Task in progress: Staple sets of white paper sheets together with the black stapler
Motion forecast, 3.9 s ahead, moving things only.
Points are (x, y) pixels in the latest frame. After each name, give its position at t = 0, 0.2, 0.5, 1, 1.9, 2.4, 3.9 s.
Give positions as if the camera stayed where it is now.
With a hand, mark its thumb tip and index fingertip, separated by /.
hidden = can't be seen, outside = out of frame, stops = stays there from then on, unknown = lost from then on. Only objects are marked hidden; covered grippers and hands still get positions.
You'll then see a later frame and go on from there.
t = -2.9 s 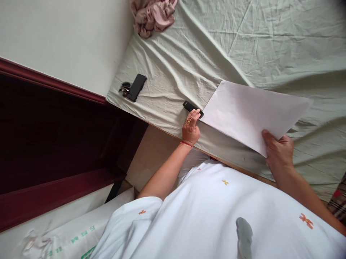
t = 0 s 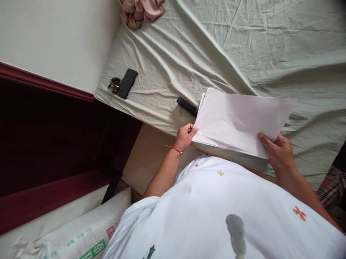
left hand: (201, 129)/(196, 132) (201, 130)/(197, 130) (199, 128)/(194, 132) (198, 128)/(194, 130) (191, 123)/(194, 129) (196, 125)/(194, 130) (199, 131)/(197, 128)

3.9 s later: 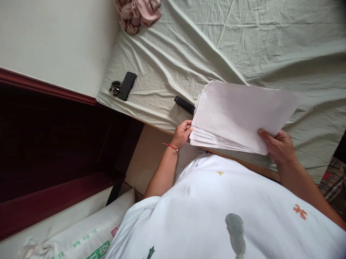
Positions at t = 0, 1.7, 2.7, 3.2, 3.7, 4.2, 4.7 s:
stack of white paper sheets: (242, 117) (256, 127) (252, 115) (252, 126) (252, 119) (251, 110) (244, 115)
left hand: (196, 127)/(195, 125) (199, 127)/(195, 114) (203, 129)/(198, 118) unknown

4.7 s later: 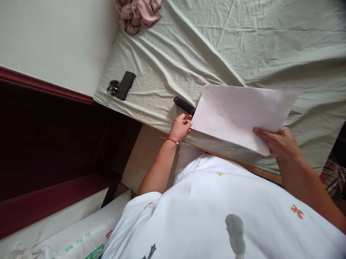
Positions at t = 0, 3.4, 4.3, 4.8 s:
stack of white paper sheets: (242, 117) (236, 112) (238, 109) (238, 108)
right hand: (252, 129)/(257, 128) (244, 128)/(250, 127) (246, 125)/(251, 124) (246, 125)/(251, 124)

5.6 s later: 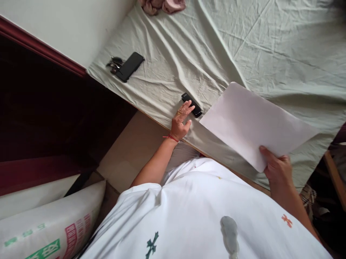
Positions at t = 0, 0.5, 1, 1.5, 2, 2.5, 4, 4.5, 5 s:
stack of white paper sheets: (253, 124) (246, 133) (243, 131) (244, 127) (248, 125) stops
left hand: (190, 118)/(194, 107) (206, 129)/(200, 135) (207, 127)/(202, 126) (207, 130)/(202, 129) (207, 129)/(202, 130) (207, 129)/(202, 129) (205, 123)/(201, 129) stops
right hand: (260, 147)/(265, 144) (258, 152)/(261, 149) (265, 145)/(267, 142) (267, 143)/(268, 141) (268, 143)/(269, 141) stops

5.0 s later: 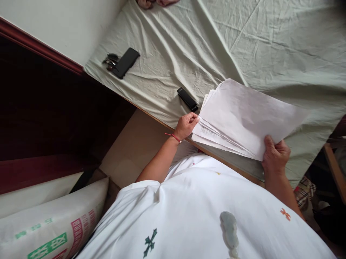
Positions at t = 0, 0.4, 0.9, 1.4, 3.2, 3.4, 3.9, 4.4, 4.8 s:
stack of white paper sheets: (245, 119) (245, 120) (257, 107) (251, 131) (259, 113) (254, 113) (237, 120) (235, 114) (235, 119)
left hand: (202, 118)/(198, 121) (200, 118)/(200, 118) (202, 111)/(202, 104) (209, 116)/(208, 110) (210, 119)/(199, 124) (207, 119)/(196, 122) (200, 114)/(195, 117) (192, 112)/(189, 110) (191, 112)/(191, 111)
right hand: (266, 136)/(266, 138) (265, 138)/(267, 136) (269, 144)/(278, 139) unknown

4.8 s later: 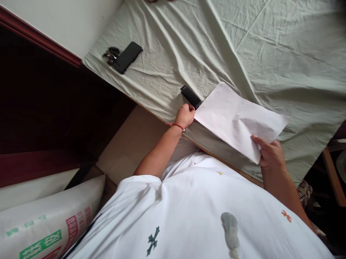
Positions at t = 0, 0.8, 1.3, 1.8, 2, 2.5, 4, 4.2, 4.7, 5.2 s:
stack of white paper sheets: (239, 120) (238, 117) (241, 116) (241, 116) (240, 118) (245, 133) (240, 125) stops
left hand: (194, 111)/(194, 110) (193, 108)/(198, 98) (191, 109)/(201, 101) (191, 111)/(202, 101) (193, 111)/(199, 97) (195, 114)/(198, 114) (206, 119)/(200, 123) (205, 123)/(200, 124) (203, 116)/(198, 123) (202, 123)/(200, 125)
right hand: (251, 136)/(255, 133) (247, 133)/(252, 132) (248, 132)/(253, 131) (249, 133)/(254, 130) (248, 136)/(254, 134) (260, 149)/(266, 147) (264, 141)/(267, 144) (264, 141)/(267, 143) unknown

